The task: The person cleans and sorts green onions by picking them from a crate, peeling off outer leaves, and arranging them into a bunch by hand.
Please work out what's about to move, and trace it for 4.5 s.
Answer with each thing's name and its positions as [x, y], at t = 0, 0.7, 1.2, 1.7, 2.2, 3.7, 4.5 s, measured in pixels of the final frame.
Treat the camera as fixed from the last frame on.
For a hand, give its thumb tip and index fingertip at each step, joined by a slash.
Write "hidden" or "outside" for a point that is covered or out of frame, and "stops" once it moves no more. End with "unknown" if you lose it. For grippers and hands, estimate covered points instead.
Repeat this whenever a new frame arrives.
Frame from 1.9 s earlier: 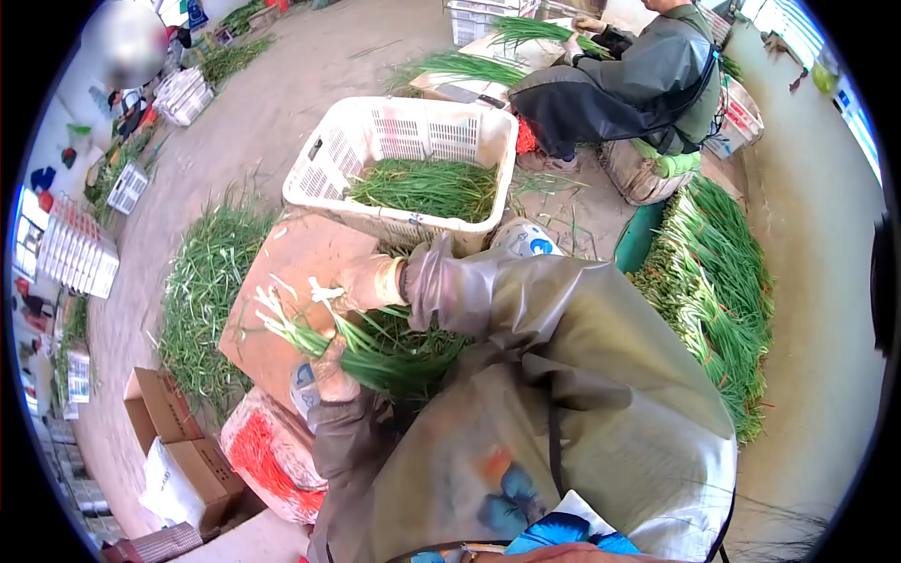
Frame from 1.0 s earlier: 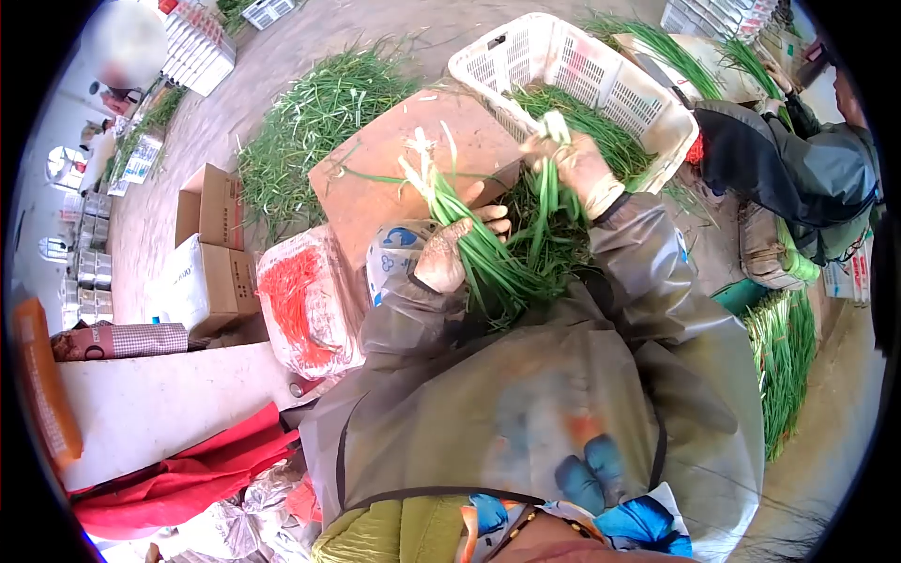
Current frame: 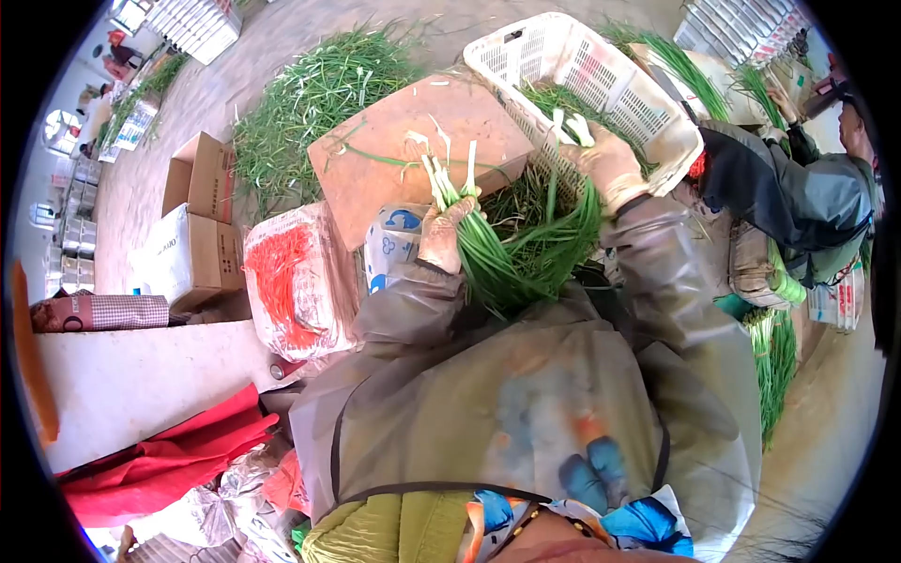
bunch of peeled green onions: [521, 246] [530, 229] [511, 236] [541, 248] [551, 225] [513, 240] [504, 255]
left hand: [472, 200]/[476, 192] [473, 189]/[468, 155] [484, 202]/[483, 190] [466, 204]/[472, 205] [462, 204]/[461, 184] [483, 194]/[493, 201] [439, 169]/[469, 166]
right hand: [553, 146]/[563, 131] [532, 145]/[526, 141] [494, 190]/[500, 176] [537, 167]/[536, 156] [554, 161]/[555, 154] [492, 186]/[495, 183] [478, 222]/[483, 189]

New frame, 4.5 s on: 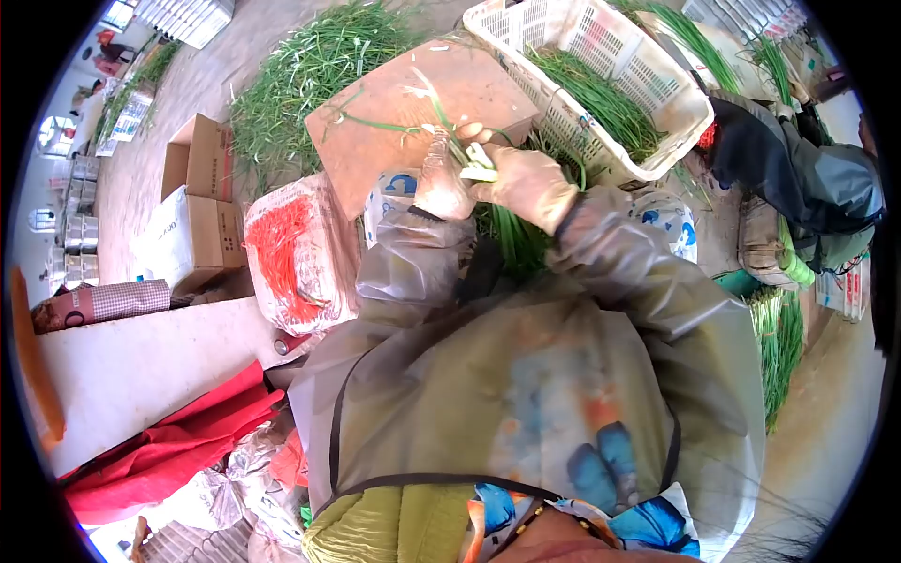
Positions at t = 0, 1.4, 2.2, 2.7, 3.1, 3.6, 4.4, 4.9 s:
bunch of peeled green onions: [507, 218] [601, 192] [619, 115] [529, 180] [510, 187] [426, 124] [384, 99] [379, 129]
left hand: [437, 131]/[469, 127] [464, 144]/[459, 128] [462, 136]/[460, 114] [549, 152]/[562, 153] [527, 140]/[541, 138] [528, 186]/[529, 180] [445, 112]/[445, 83] [354, 107]/[361, 99]
right hand: [479, 184]/[484, 149] [591, 151]/[597, 143] [615, 64]/[608, 58] [508, 96]/[510, 79] [514, 59]/[494, 58] [521, 108]/[521, 109] [530, 86]/[530, 81] [407, 155]/[407, 144]

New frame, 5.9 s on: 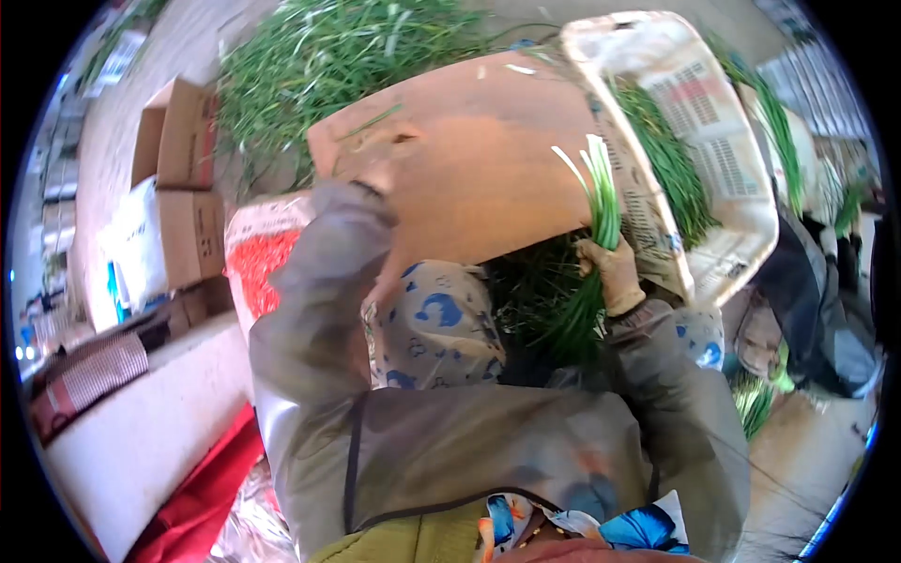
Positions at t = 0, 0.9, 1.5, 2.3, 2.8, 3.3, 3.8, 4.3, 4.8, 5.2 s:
bunch of peeled green onions: [602, 232] [534, 214] [525, 195] stops
large bunch of unpeeled green onions: hidden hidden hidden [641, 168] [605, 156] [678, 164] [807, 231] [729, 350] [694, 296] [751, 256]
left hand: [418, 146]/[418, 143] [586, 138]/[580, 120] [619, 151]/[603, 140] [624, 181]/[617, 167] [629, 191]/[622, 178] [644, 203]/[637, 189] [677, 252]/[683, 237] [751, 344]/[754, 307] [699, 278]/[720, 252] [671, 244]/[710, 235]
right hand: [581, 245]/[583, 230] [561, 150]/[564, 133] [640, 157]/[656, 141] [649, 180]/[660, 175] [604, 137]/[615, 130] [679, 130]/[686, 124] [832, 204]/[841, 191] [753, 252]/[774, 203] [679, 384]/[713, 343] [840, 290]/[842, 261]

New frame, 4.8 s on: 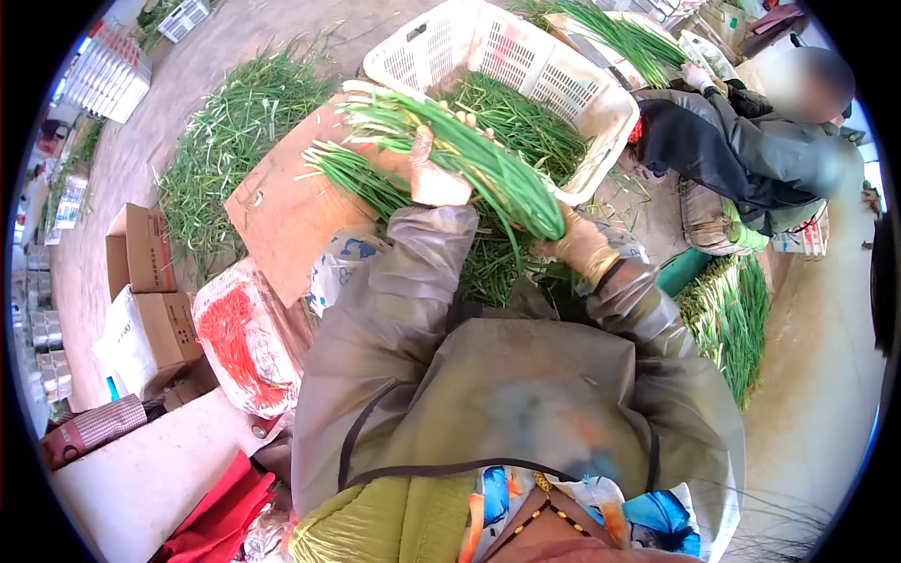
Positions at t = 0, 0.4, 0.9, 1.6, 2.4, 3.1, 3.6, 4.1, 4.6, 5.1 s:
large bunch of unpeeled green onions: [465, 152] [435, 85] [403, 105] [515, 141] [480, 225] [449, 293] [383, 304] [404, 289] [408, 222] [411, 211]
small bunch of peeled green onions: hidden hidden hidden hidden hidden hidden hidden hidden [518, 223] [465, 268]
left hand: [419, 127]/[443, 107] [412, 130]/[449, 108] [460, 165]/[475, 160] [518, 244]/[535, 240] [495, 234]/[502, 207] [434, 380]/[445, 335] [398, 379]/[410, 315] [419, 366]/[431, 313] [442, 269]/[438, 225] [444, 261]/[436, 224]
right hand: [543, 242]/[557, 192] [499, 25]/[492, 14] [414, 35]/[418, 34] [552, 61]/[547, 49] [609, 278]/[598, 258] [550, 139]/[539, 146] [501, 309]/[499, 290] [547, 175]/[538, 166] [504, 158]/[489, 142] [470, 240]/[466, 218]

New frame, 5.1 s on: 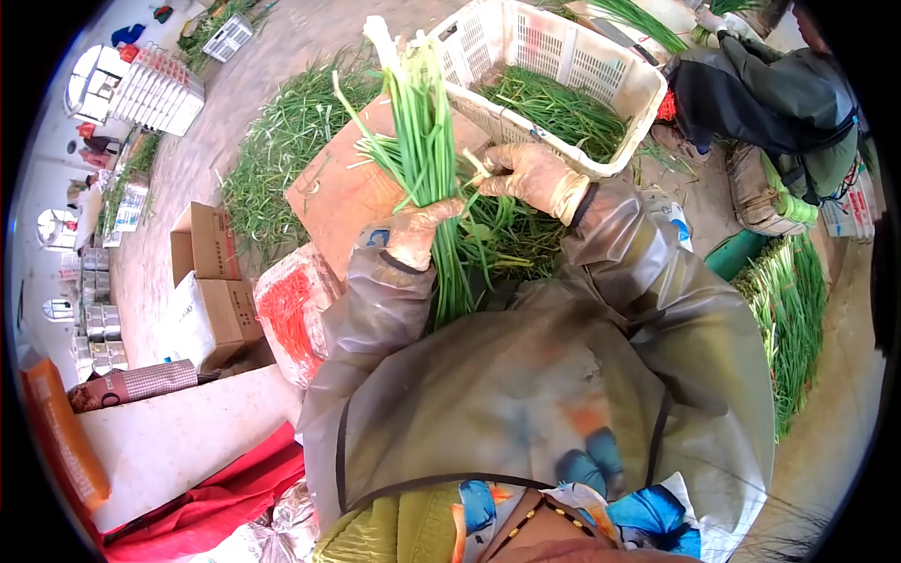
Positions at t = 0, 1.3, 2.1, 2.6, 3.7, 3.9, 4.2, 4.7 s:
large bunch of unpeeled green onions: [429, 169] [458, 199] [440, 194] [390, 210] [442, 152] [414, 162] [460, 158] [441, 181]
small bunch of peeled green onions: [481, 218] [512, 139] [512, 202] [533, 198] [511, 177] [515, 183] [499, 197] [577, 166]
left hand: [459, 209]/[452, 180] [457, 259]/[488, 218] [468, 233]/[466, 202] [420, 244]/[418, 208] [469, 182]/[463, 159] [448, 189]/[442, 169] [494, 197]/[480, 167] [472, 219]/[464, 184]
right hand: [482, 191]/[480, 174] [505, 121]/[500, 120] [500, 160]/[494, 143] [548, 123]/[539, 126] [498, 110]/[502, 95] [509, 105]/[512, 100] [481, 149]/[486, 132] [563, 123]/[572, 115]

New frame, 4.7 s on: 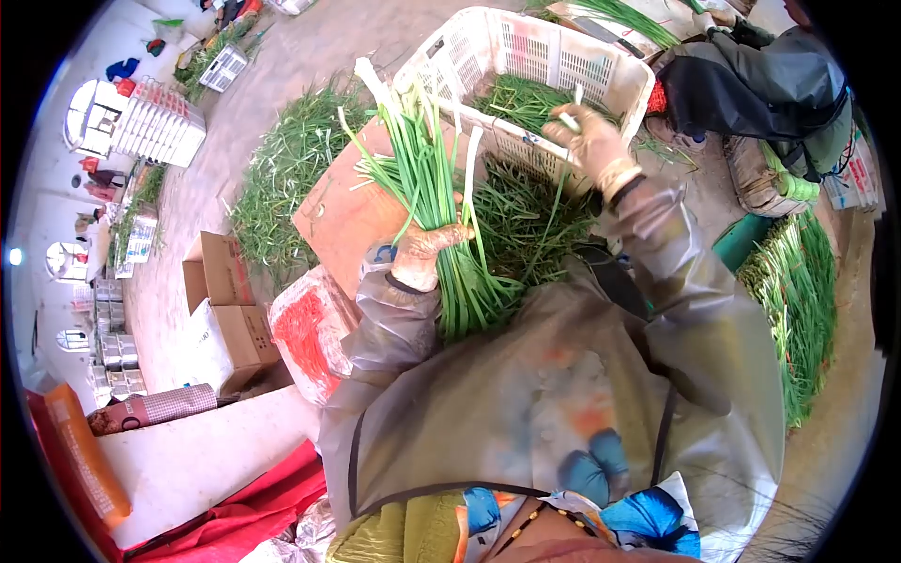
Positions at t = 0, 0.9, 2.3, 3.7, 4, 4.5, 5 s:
large bunch of unpeeled green onions: [434, 197] [420, 196] [441, 182] [400, 184] [411, 177] [440, 160] [466, 159]
small bunch of peeled green onions: [566, 169] [532, 209] [493, 220] [519, 165] [526, 171] [562, 185] [558, 189]
left hand: [466, 231]/[457, 198] [434, 225]/[446, 195] [475, 214]/[474, 192] [435, 224]/[451, 185] [442, 184]/[437, 160] [477, 190]/[472, 168] [502, 190]/[496, 171]
right hand: [547, 129]/[556, 120] [510, 155]/[512, 148] [477, 179]/[465, 123] [522, 89]/[512, 87] [505, 121]/[493, 103] [536, 140]/[528, 114] [533, 140]/[531, 135]

